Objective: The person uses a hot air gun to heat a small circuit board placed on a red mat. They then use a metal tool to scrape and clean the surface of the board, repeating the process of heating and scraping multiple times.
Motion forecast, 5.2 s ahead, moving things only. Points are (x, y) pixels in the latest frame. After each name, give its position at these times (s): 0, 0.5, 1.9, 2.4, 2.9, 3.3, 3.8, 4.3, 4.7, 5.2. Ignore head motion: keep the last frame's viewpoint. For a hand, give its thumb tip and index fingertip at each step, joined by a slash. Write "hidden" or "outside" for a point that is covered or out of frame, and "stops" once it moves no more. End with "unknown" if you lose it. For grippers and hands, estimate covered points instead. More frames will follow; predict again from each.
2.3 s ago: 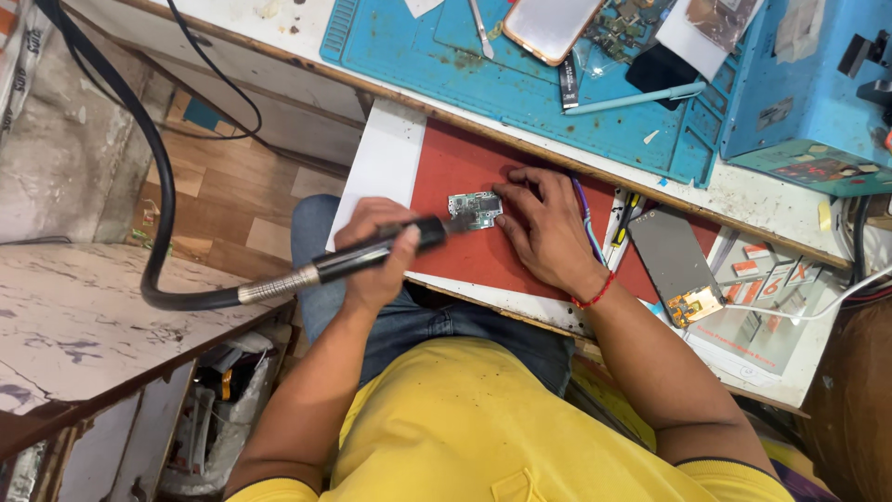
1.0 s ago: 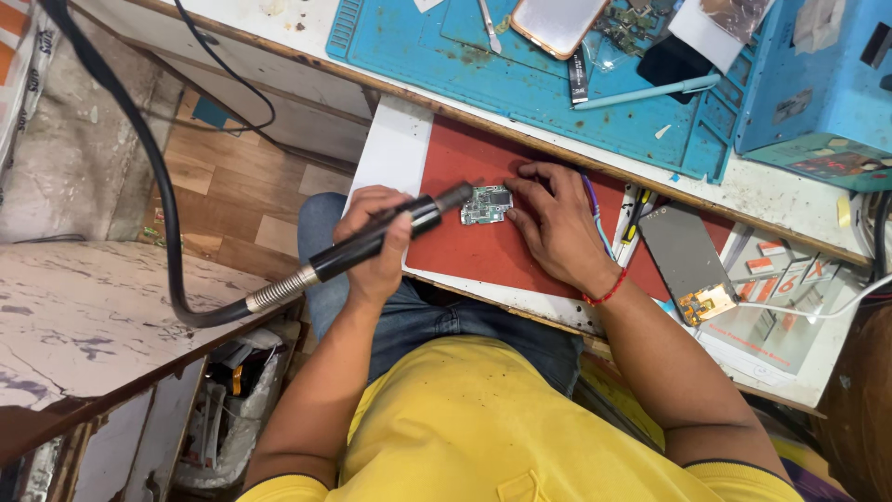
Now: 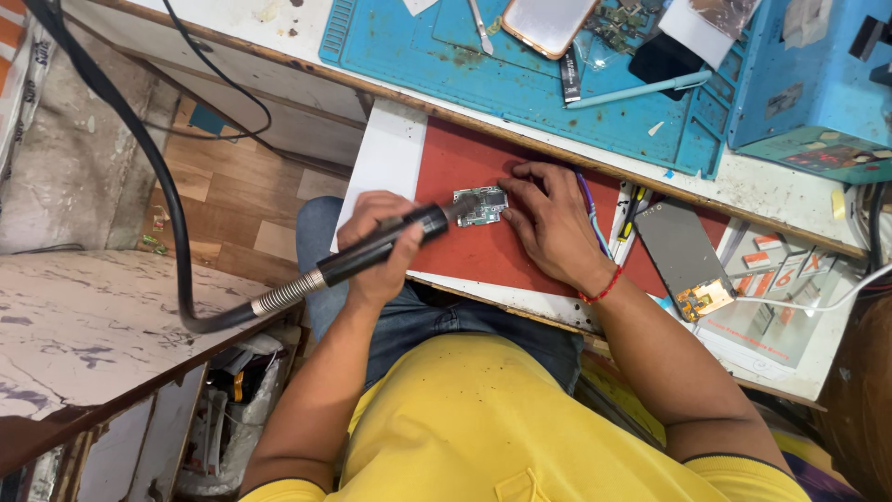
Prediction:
left hand: (426, 231)/(416, 222) (412, 226)/(407, 214) (416, 227)/(411, 217) (419, 223)/(412, 211) (417, 222)/(410, 209) (414, 234)/(412, 226) (415, 233)/(410, 222) (408, 228)/(401, 220) (405, 226)/(401, 217) (415, 228)/(408, 216)

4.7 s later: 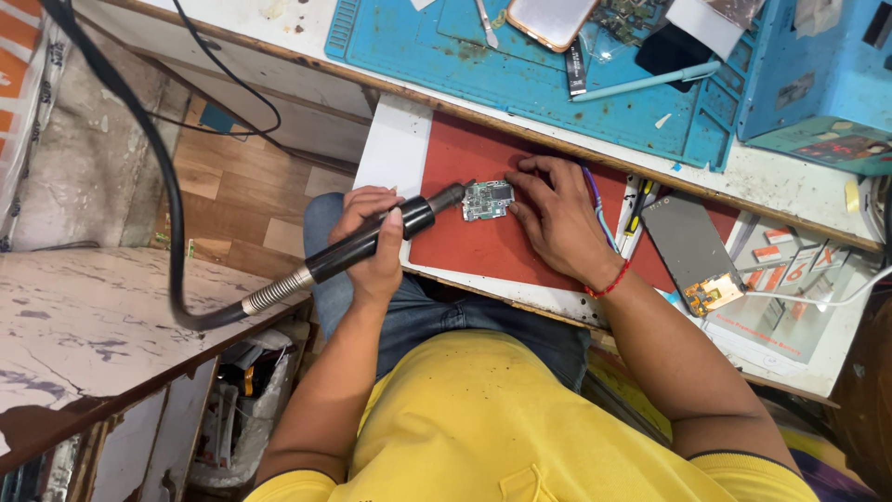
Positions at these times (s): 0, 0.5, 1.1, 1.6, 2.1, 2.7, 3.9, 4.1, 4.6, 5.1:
black hot air gun: (371, 240) (381, 242) (384, 244) (375, 241) (391, 248) (383, 242) (383, 237) (389, 244) (378, 245) (380, 245)
left hand: (408, 222)/(405, 214) (419, 224)/(412, 213) (425, 225)/(414, 214) (419, 227)/(413, 215) (432, 233)/(423, 221) (426, 228)/(418, 216) (428, 223)/(417, 208) (428, 227)/(418, 213) (421, 232)/(412, 216) (422, 230)/(413, 216)

